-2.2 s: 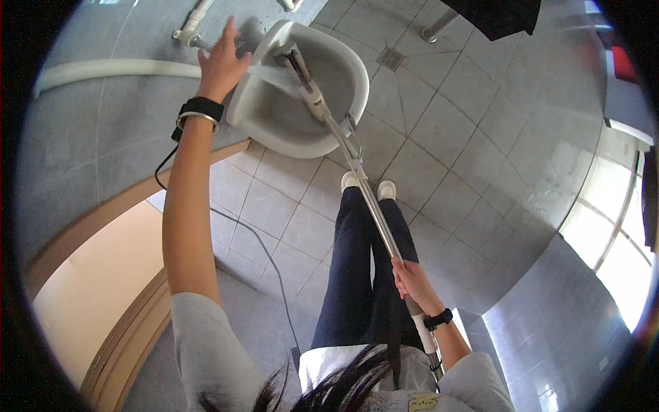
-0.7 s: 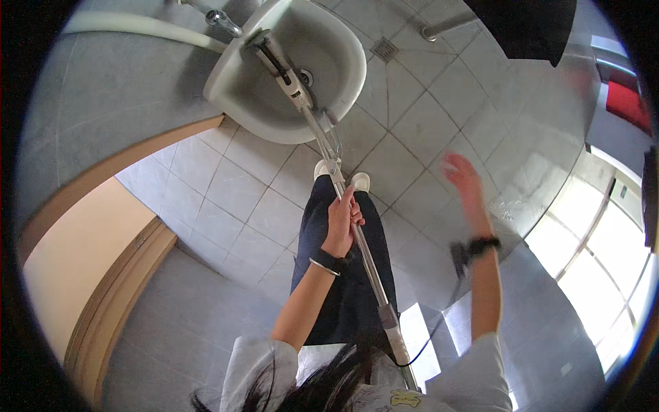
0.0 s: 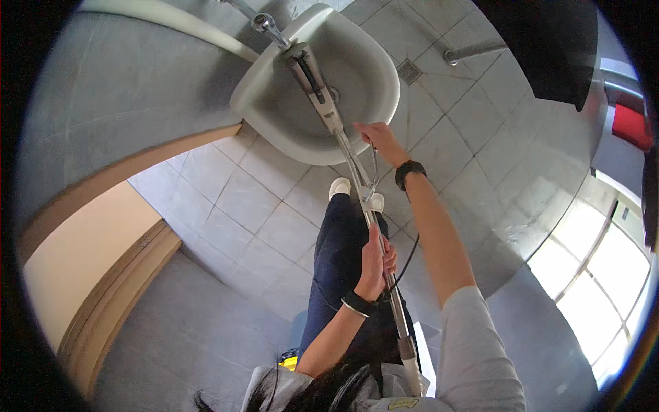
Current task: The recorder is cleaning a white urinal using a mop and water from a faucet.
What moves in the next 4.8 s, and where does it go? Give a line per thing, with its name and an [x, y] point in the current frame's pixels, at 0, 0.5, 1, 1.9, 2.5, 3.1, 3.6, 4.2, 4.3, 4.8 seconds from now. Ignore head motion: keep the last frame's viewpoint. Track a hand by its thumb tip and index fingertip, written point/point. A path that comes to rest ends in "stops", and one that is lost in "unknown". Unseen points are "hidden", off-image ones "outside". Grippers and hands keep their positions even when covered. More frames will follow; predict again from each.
sponge mop with metal pole: [366, 196] [370, 199] [369, 206] [364, 214] [356, 223] [350, 217] [364, 211] [369, 208] [366, 209] [367, 202]
left hand: [372, 226]/[384, 249] [373, 224]/[384, 251] [372, 228]/[386, 255] [394, 243]/[383, 252] [383, 248]/[374, 261] [381, 254]/[374, 266] [394, 238]/[392, 249] [393, 236]/[391, 243] [391, 234]/[390, 243] [387, 229]/[386, 238]
right hand: [357, 125]/[369, 143] [385, 125]/[392, 145] [408, 142]/[412, 161] [424, 218]/[424, 234] [397, 191]/[404, 206] [323, 148]/[330, 153] [301, 58]/[315, 24] [395, 151]/[389, 134] [414, 237]/[407, 226] [394, 303]/[401, 304]

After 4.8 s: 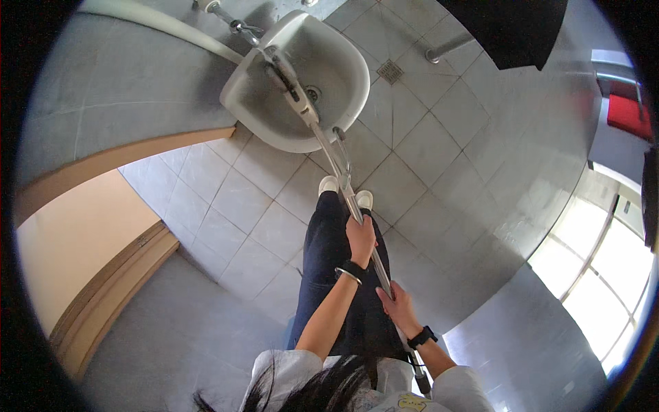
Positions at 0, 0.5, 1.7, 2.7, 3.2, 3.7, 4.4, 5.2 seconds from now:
sponge mop with metal pole: [346, 188] [347, 187] [341, 187] [332, 187] stops
left hand: [366, 215]/[366, 224] [365, 213]/[366, 221] [363, 213]/[362, 222] [352, 212]/[349, 218] stops
right hand: [378, 292]/[386, 294] [376, 284]/[385, 285] [370, 267]/[377, 269] [365, 270]/[366, 270] [363, 272]/[369, 277] stops

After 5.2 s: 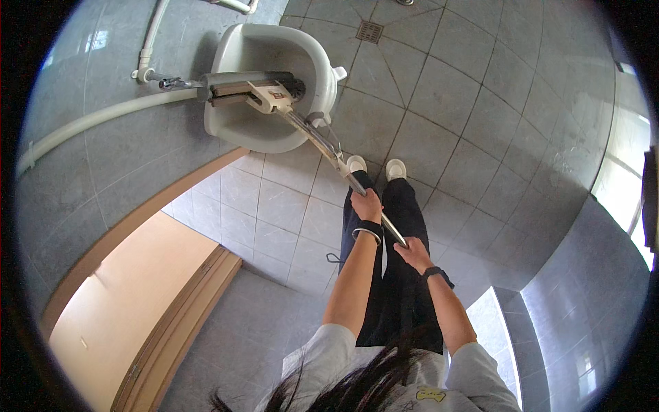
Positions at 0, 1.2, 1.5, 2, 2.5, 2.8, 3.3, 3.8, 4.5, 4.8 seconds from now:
left hand: [368, 188]/[368, 194] [371, 173]/[375, 185] [374, 170]/[377, 182] [372, 173]/[374, 185] [375, 171]/[376, 182] [374, 174]/[376, 184] [366, 173]/[370, 183] [365, 176]/[370, 184] [354, 183]/[374, 201] [355, 184]/[377, 202]
right hand: [395, 247]/[405, 252] [408, 244]/[416, 250] [414, 240]/[424, 247] [409, 243]/[416, 249] [411, 243]/[421, 248] [410, 243]/[419, 249] [407, 246]/[416, 252] [488, 196]/[482, 194] [296, 113]/[313, 122] [304, 105]/[320, 115]

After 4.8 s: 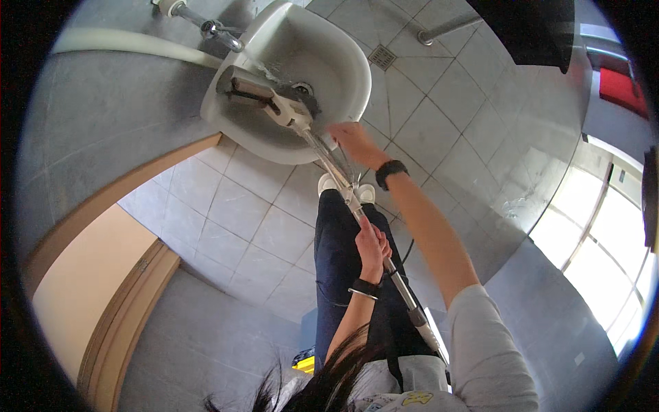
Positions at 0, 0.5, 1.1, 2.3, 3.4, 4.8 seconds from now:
sponge mop with metal pole: [351, 199] [358, 207] [360, 216] [359, 217] [358, 196] [354, 205]
left hand: [360, 218]/[377, 237] [365, 218]/[378, 240] [381, 228]/[380, 244] [388, 239]/[379, 245] [378, 210]/[377, 220] [373, 224]/[375, 234]
right hand: [328, 127]/[335, 139] [349, 136]/[356, 147] [361, 164]/[367, 174] [411, 231]/[410, 239] [395, 124]/[388, 139] [344, 134]/[347, 149]

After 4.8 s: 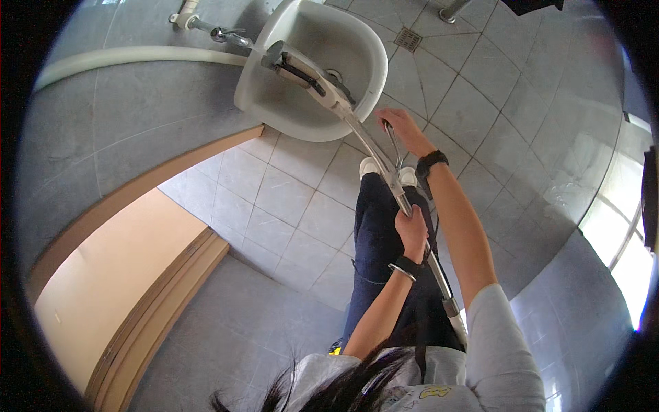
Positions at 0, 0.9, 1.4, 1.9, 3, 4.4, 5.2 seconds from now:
sponge mop with metal pole: [394, 185] [396, 188] [396, 187] [395, 187] [394, 188] [387, 168] [402, 187]
left hand: [415, 205]/[417, 217] [422, 208]/[415, 216] [422, 209]/[417, 218] [419, 207]/[416, 215] [418, 200]/[414, 212] [406, 179]/[406, 188] [379, 134]/[379, 145]
right hand: [379, 113]/[384, 128] [378, 116]/[377, 124] [378, 116]/[378, 125] [370, 116]/[371, 128] [350, 130]/[353, 129] [428, 358]/[412, 357] [522, 397]/[529, 399]

